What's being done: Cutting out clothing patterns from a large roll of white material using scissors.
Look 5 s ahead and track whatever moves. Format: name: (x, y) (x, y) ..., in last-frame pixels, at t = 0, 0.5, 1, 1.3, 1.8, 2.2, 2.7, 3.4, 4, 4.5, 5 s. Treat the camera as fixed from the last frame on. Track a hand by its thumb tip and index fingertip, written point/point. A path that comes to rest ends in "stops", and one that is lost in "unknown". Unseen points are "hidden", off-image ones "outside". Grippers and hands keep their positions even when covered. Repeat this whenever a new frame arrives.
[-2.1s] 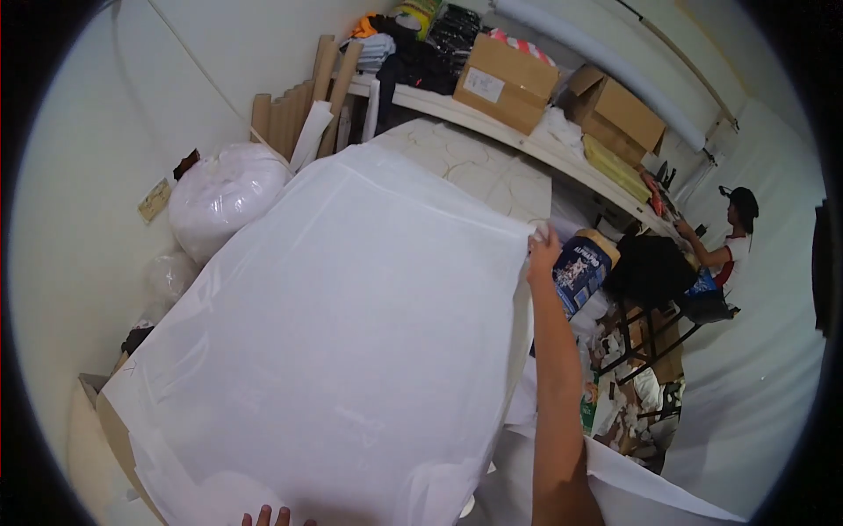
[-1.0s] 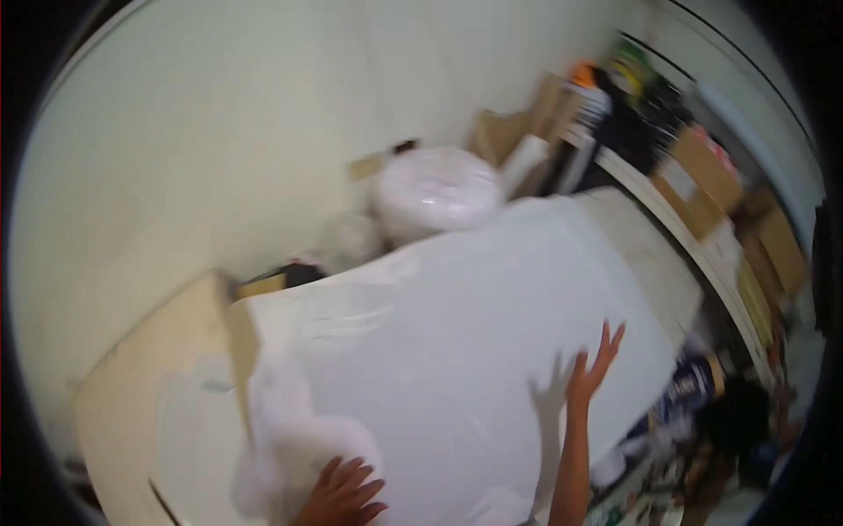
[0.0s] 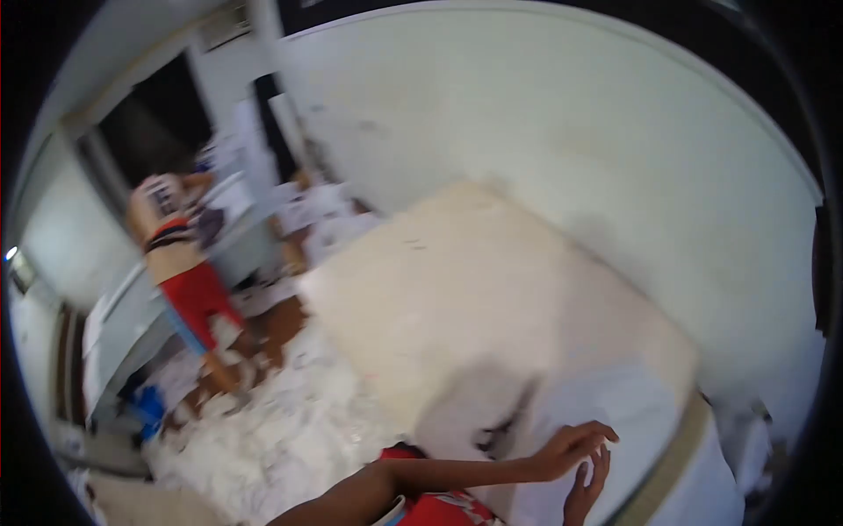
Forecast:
black tailor's scissors: (508, 423) (508, 423) (508, 423) (508, 423) (508, 423) (508, 423) (513, 399) (505, 361) (507, 364) (506, 360) (506, 398)
curled paper with dark sleeve print: hidden hidden hidden hidden hidden hidden hidden (248, 201) (248, 201) (358, 375) (437, 331)
left hand: (597, 441)/(609, 440) (394, 296)/(383, 274) (394, 299)/(391, 283) (391, 300)/(388, 285) (405, 316)/(399, 306) (404, 326)/(399, 321) (399, 312)/(396, 310) (392, 310)/(391, 302) (424, 373)/(437, 355) (375, 333)/(377, 319) (423, 277)/(416, 277)
right hand: (588, 463)/(596, 448) (492, 427)/(492, 422) (437, 411)/(454, 391) (435, 412)/(452, 394) (441, 408)/(454, 392) (474, 393)/(480, 394) (494, 419)/(506, 424) (498, 389)/(509, 383) (500, 395)/(513, 384) (498, 393)/(513, 381) (500, 424)/(501, 422)

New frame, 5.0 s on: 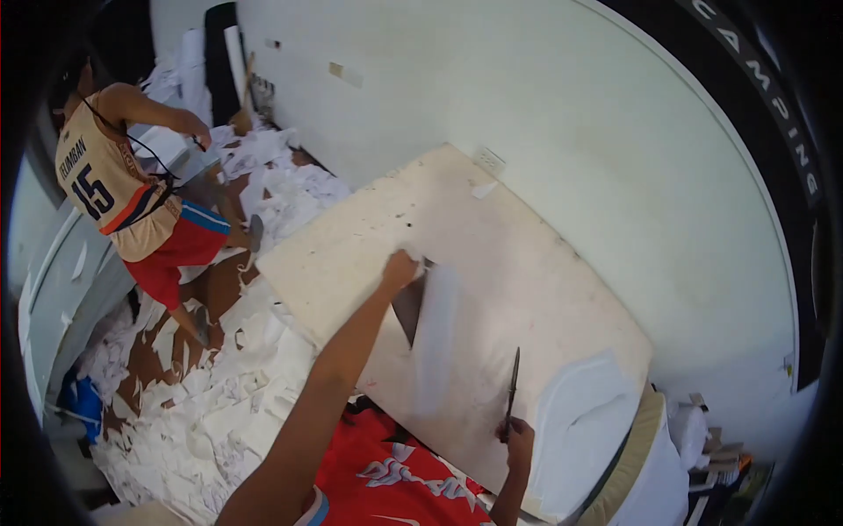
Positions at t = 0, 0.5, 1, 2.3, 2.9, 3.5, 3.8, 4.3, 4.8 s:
black tailor's scissors: (511, 397) (447, 420) (473, 434) (427, 389) (427, 374) (429, 368) (431, 371) (466, 393) (444, 359)
curled paper with dark sleeve print: (425, 322) (448, 307) (450, 303) (448, 324) (437, 322) (433, 313) (432, 313) (431, 328) (429, 340)
left hand: (417, 264)/(407, 263) (423, 309)/(406, 285) (418, 330)/(417, 331) (417, 345)/(412, 356) (413, 350)/(408, 357) (404, 308)/(395, 315) (396, 314)/(395, 320) (393, 308)/(394, 309) (401, 313)/(396, 318)
right hand: (506, 422)/(505, 420) (447, 450)/(445, 456) (445, 472)/(454, 471) (415, 409)/(420, 423) (413, 387)/(421, 406) (418, 386)/(431, 404) (421, 384)/(433, 400) (483, 426)/(492, 430) (453, 377)/(464, 393)

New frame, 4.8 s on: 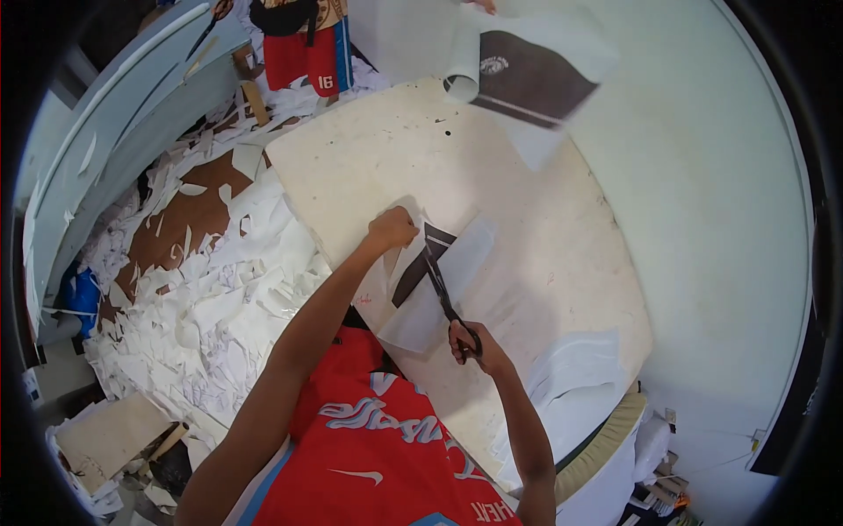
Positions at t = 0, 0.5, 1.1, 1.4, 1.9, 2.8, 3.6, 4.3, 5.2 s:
black tailor's scissors: (445, 300) (435, 286) (450, 319) (476, 374) (487, 388) stops
curled paper with dark sleeve print: (435, 274) (439, 271) (431, 278) (441, 269) (528, 334) (572, 441) (595, 439) (550, 410) (557, 417)
small white paper scrap: hidden hidden (374, 202) (365, 147) stops
left hand: (414, 232)/(406, 236) (412, 232)/(404, 230) (366, 212)/(365, 212) (398, 267)/(378, 258) (460, 376)/(485, 349) (581, 417)/(587, 402) (566, 472)/(585, 472) (498, 451)/(518, 447) (496, 456)/(498, 463)
right hand: (450, 322)/(457, 342) (428, 309)/(438, 327) (432, 357)/(442, 366) (441, 402)/(461, 410) (503, 376)/(508, 363) (586, 491)/(582, 460) (623, 434)/(635, 424) (604, 415)/(604, 405) (582, 406)/(604, 405)

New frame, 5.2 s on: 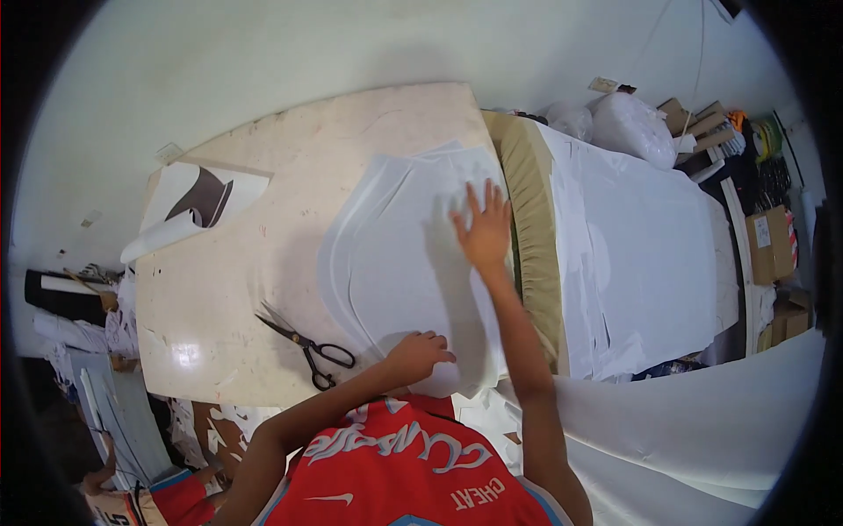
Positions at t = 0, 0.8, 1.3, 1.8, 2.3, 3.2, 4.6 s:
black tailor's scissors: (304, 343) (304, 343) (300, 342) (311, 331) (320, 364) (252, 350) (245, 346)
curled paper with dark sleeve print and round logo: (198, 204) (198, 204) (198, 204) (198, 235) (224, 235) (249, 254) (249, 250)
left hand: (433, 362)/(450, 362) (372, 182)/(382, 162) (217, 276)/(219, 270) (222, 269)/(216, 252) (232, 283)/(233, 275) (232, 325)/(217, 308) (228, 318)/(224, 296)
right hand: (453, 219)/(468, 186) (435, 318)/(445, 286) (338, 370)/(331, 350) (346, 373)/(350, 348) (353, 398)/(362, 388) (281, 370)/(295, 374) (266, 364)/(286, 367)

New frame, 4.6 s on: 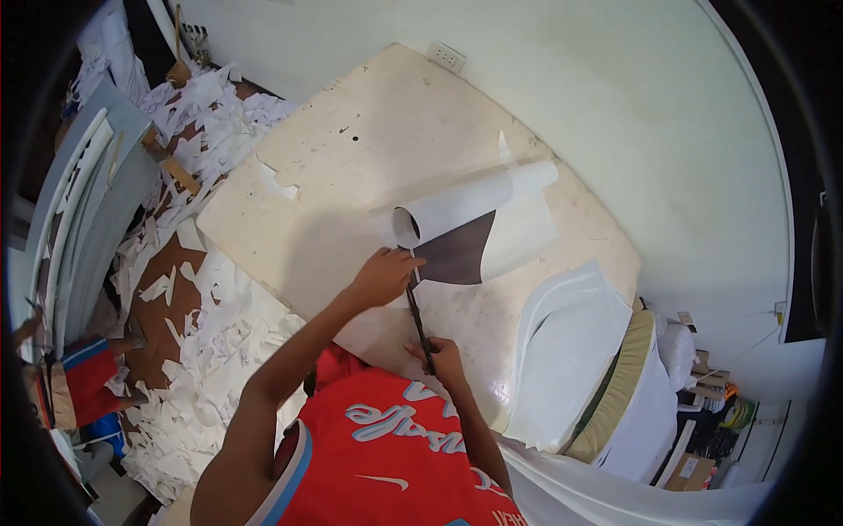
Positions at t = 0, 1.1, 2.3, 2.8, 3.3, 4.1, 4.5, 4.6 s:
black tailor's scissors: (418, 322) (415, 311) (408, 288) (405, 282) (406, 277) (403, 262) (405, 278) (409, 296)
curled paper with dark sleeve print and round logo: (464, 237) (440, 201) (449, 230) (438, 201) stops
left hand: (402, 274)/(416, 252) (388, 249)/(387, 219) (381, 254)/(378, 227) (373, 231)/(363, 201) (379, 254)/(374, 225) (376, 254)/(374, 224) (351, 250)/(349, 245) (355, 248)/(352, 250)
right hand: (408, 346)/(420, 359) (405, 333)/(419, 348) (399, 309)/(413, 323) (402, 311)/(417, 325) (405, 300)/(422, 313) (399, 280)/(415, 291) (408, 312)/(426, 315) (414, 326)/(429, 327)

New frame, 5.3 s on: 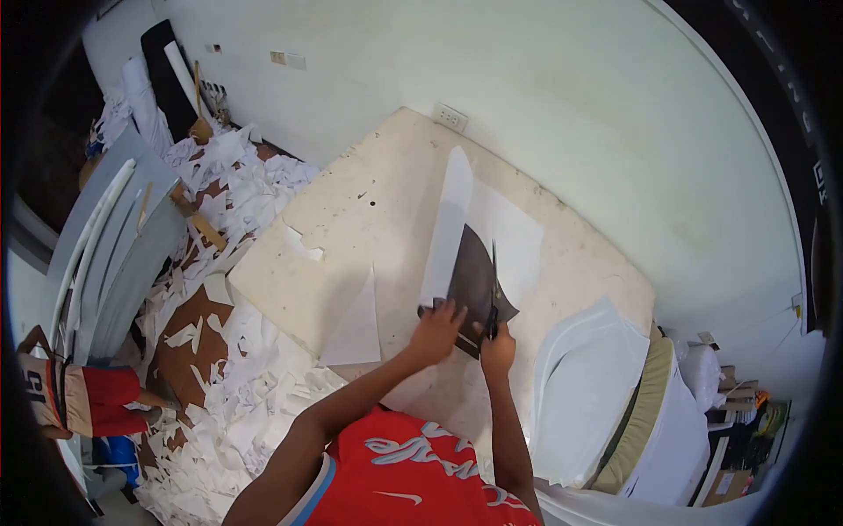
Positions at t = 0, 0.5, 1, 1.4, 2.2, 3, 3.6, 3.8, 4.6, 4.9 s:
black tailor's scissors: (494, 296) (500, 318) (496, 330) (482, 343) (267, 280) (267, 280) hidden hidden hidden hidden
black tailor's scissors: hidden hidden hidden hidden (324, 294) (357, 218) (540, 348) (540, 353) (525, 356) (507, 351)
curled paper with dark sleeve print and round logo: (477, 270) (483, 270) (481, 291) (555, 279) (555, 279) (555, 279) (555, 279) (555, 279) (508, 318) (505, 316)
small white paper scrap: (302, 245) (302, 245) (339, 247) hidden hidden hidden hidden hidden hidden hidden
left hand: (453, 332)/(458, 306) (313, 308)/(295, 286) (352, 287)/(347, 268) (415, 291)/(405, 265) (343, 286)/(335, 276) (355, 232)/(351, 225) (545, 332)/(547, 342) (544, 327)/(553, 347) (471, 378)/(478, 367) (448, 280)/(458, 267)
right hand: (478, 324)/(493, 333) (488, 351)/(506, 352) (491, 362)/(507, 356) (497, 371)/(511, 359) (425, 359)/(432, 343) (473, 332)/(474, 320) (526, 383)/(532, 374) (527, 393)/(526, 380) (499, 373)/(506, 378) (489, 376)/(503, 380)

